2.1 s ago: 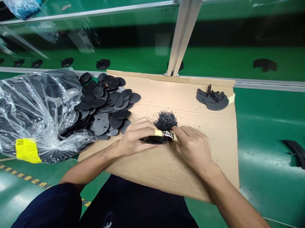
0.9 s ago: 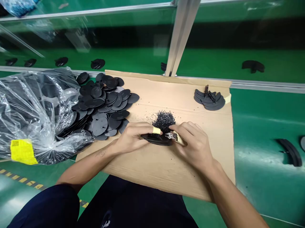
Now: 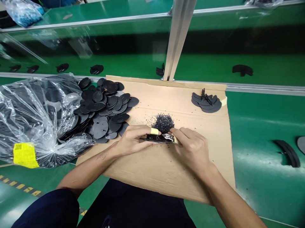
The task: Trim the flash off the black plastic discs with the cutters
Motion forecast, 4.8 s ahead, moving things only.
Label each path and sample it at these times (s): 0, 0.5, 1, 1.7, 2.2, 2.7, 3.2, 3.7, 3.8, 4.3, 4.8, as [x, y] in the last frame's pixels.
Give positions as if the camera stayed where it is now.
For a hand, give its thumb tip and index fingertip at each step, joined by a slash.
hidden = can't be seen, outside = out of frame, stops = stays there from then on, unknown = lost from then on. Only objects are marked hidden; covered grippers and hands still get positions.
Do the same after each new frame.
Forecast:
yellow-handled cutters: [170, 137] [181, 141] [189, 138] [177, 139] [195, 139] [191, 130] [192, 131] [192, 133] [187, 135] [184, 137] [182, 143]
black disc with curved piece attached: [157, 139] [160, 137] [157, 94] hidden hidden [120, 65] stops
curved black plastic piece: [160, 71] [160, 71] [160, 71] [157, 72] [154, 74] [167, 130] [169, 129] [174, 127] [173, 128] [166, 131] [160, 133]
black plastic disc: hidden hidden hidden hidden hidden [125, 94] [129, 90] [164, 125] [163, 129] [161, 130] [159, 135]
left hand: [158, 141]/[162, 134] [159, 135]/[163, 134] [152, 91]/[153, 94] [166, 64]/[161, 61] [154, 73]/[156, 70] [131, 100]/[130, 94] [131, 90]/[133, 83] [162, 123]/[162, 114] [161, 124]/[159, 117] [159, 127]/[162, 117] [162, 137]/[165, 128]
right hand: [178, 133]/[169, 133] [170, 136]/[169, 134] [176, 132]/[175, 124] [180, 136]/[171, 130] [183, 131]/[179, 116] [174, 128]/[176, 127] [177, 127]/[179, 127] [173, 129]/[175, 130] [171, 130]/[174, 132] [168, 133]/[171, 137] [171, 135]/[167, 134]

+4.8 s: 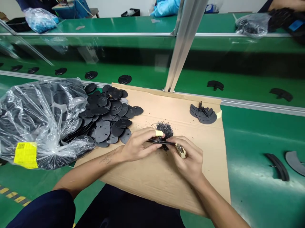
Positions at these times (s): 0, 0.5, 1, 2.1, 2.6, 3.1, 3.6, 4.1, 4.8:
yellow-handled cutters: [181, 150] [179, 153] [178, 155] [168, 149] [168, 141] [167, 151] [177, 141] [172, 147] [176, 142]
curved black plastic piece: [160, 140] [160, 143] [159, 146] [158, 147] [157, 143] [157, 141] [157, 143] [158, 145] [158, 146]
black plastic disc: [160, 142] [160, 145] [160, 148] [158, 149] [157, 144] [157, 143] [165, 148] [165, 151] [165, 151]
left hand: [162, 144]/[166, 135] [162, 149]/[167, 140] [164, 150]/[168, 141] [162, 153]/[163, 146] [162, 144]/[160, 140] [159, 142]/[160, 138] [154, 139]/[161, 139] [158, 145]/[162, 144] [156, 143]/[161, 142]
right hand: [170, 142]/[166, 141] [169, 148]/[163, 144] [168, 149]/[164, 147] [170, 143]/[165, 142] [176, 140]/[168, 134] [168, 144]/[162, 143] [175, 139]/[169, 137] [171, 140]/[168, 139] [178, 139]/[172, 137]

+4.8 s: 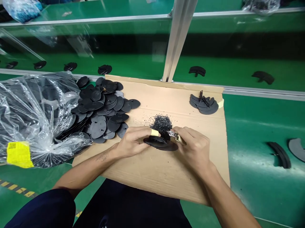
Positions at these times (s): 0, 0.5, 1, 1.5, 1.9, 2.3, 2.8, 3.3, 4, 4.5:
yellow-handled cutters: [175, 135] [178, 140] [182, 141] [175, 133] [167, 138] [167, 141] [175, 135] [186, 131] [190, 130] [187, 131]
curved black plastic piece: [156, 140] [155, 134] [161, 133] [148, 60] [136, 64] [126, 67] stops
black plastic disc: [163, 145] [159, 136] [163, 135] [150, 61] [136, 65] [126, 67] stops
curved black plastic piece: [197, 70] [197, 70] [197, 70] [197, 70] [197, 70] [192, 70] [137, 66] [170, 143] [164, 132] [160, 130]
left hand: [154, 137]/[159, 137] [159, 143]/[159, 126] [166, 134]/[164, 128] [142, 67]/[142, 68] [173, 69]/[169, 68] [183, 75]/[186, 72] [135, 62]/[139, 60] [145, 110]/[143, 108] [152, 124]/[160, 128] [159, 132]/[159, 118]
right hand: [176, 132]/[170, 131] [175, 133]/[169, 135] [181, 135]/[172, 135] [180, 131]/[173, 129] [176, 138]/[172, 138] [174, 140]/[170, 137] [177, 133]/[169, 125] [172, 128]/[175, 130] [175, 128]/[178, 131] [170, 128]/[173, 131]

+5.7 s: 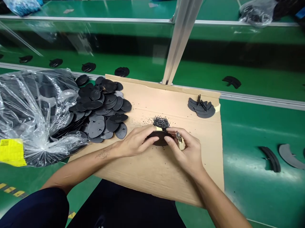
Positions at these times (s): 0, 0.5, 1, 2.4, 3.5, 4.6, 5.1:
yellow-handled cutters: [180, 140] [175, 143] [173, 146] [172, 148] [170, 149] [172, 148] [176, 148]
curved black plastic piece: [159, 135] [160, 137] [155, 136] [155, 139] [153, 141] [149, 137] [153, 139]
black plastic disc: [159, 139] [160, 140] [156, 139] [156, 141] [154, 144] [153, 140] [156, 142]
left hand: [158, 139]/[158, 137] [158, 139]/[164, 130] [159, 141]/[163, 132] [158, 143]/[160, 134] [157, 143]/[158, 139] [159, 144]/[158, 136] [161, 146]/[159, 140]
right hand: [165, 136]/[165, 132] [162, 137]/[162, 137] [162, 141]/[159, 140] [162, 143]/[157, 141] [163, 142]/[157, 143] [163, 142]/[158, 142] [161, 144]/[159, 142]

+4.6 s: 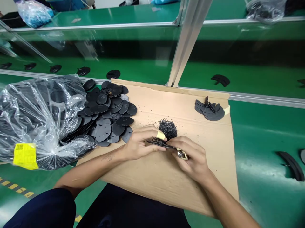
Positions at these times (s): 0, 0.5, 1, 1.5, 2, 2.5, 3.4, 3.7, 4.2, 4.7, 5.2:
yellow-handled cutters: [182, 154] [187, 154] [183, 155] [187, 154] [185, 154] [181, 160] [185, 157] [186, 154] [181, 139] [175, 142] [175, 146]
curved black plastic piece: [157, 141] [162, 144] [154, 155] [157, 149] [150, 156] [147, 156] [163, 142] [161, 139] [165, 136] [164, 141] [165, 144]
black plastic disc: [162, 144] [165, 147] [161, 156] [160, 151] [161, 155] [157, 161] [166, 145] [164, 142] [165, 138] [165, 144] [165, 146]
left hand: [168, 149]/[167, 140] [170, 152]/[167, 145] [166, 151]/[166, 151] [166, 148]/[168, 147] [166, 152]/[166, 150] [162, 157]/[163, 157] [162, 143]/[172, 142] [166, 143]/[170, 139] [165, 141]/[167, 133] [167, 146]/[171, 138] [167, 148]/[174, 140]
right hand: [172, 147]/[166, 147] [170, 149]/[168, 148] [168, 151]/[168, 150] [171, 148]/[171, 149] [169, 150]/[168, 151] [167, 154]/[164, 156] [174, 146]/[171, 145] [173, 147]/[170, 143] [176, 140]/[178, 131] [176, 141]/[172, 134] [178, 142]/[171, 137]

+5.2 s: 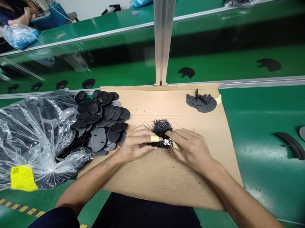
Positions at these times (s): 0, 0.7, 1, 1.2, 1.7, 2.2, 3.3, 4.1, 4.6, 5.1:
yellow-handled cutters: [170, 143] [169, 137] [170, 136] [172, 136] [180, 152] [169, 142] [170, 136] [180, 134] [170, 140] [171, 139]
curved black plastic piece: [157, 143] [157, 141] [157, 143] [155, 141] [155, 138] [157, 144] [157, 143] [145, 121] [125, 81] [122, 79]
black plastic disc: [158, 145] [160, 142] [160, 143] [160, 142] [160, 138] [161, 148] [159, 144] [148, 121] [125, 81] [122, 79]
left hand: [161, 147]/[165, 138] [156, 138]/[161, 135] [159, 140]/[162, 136] [158, 139]/[160, 136] [151, 133]/[156, 132] [157, 143]/[162, 140] [158, 145]/[159, 140] [142, 118]/[141, 121] [135, 74]/[131, 72] [162, 73]/[161, 74]
right hand: [172, 139]/[165, 136] [179, 133]/[170, 132] [178, 132]/[171, 131] [174, 134]/[167, 130] [170, 143]/[165, 144] [171, 137]/[164, 134] [178, 134]/[169, 133] [177, 131]/[170, 124] [178, 137]/[171, 133] [178, 136]/[169, 127]

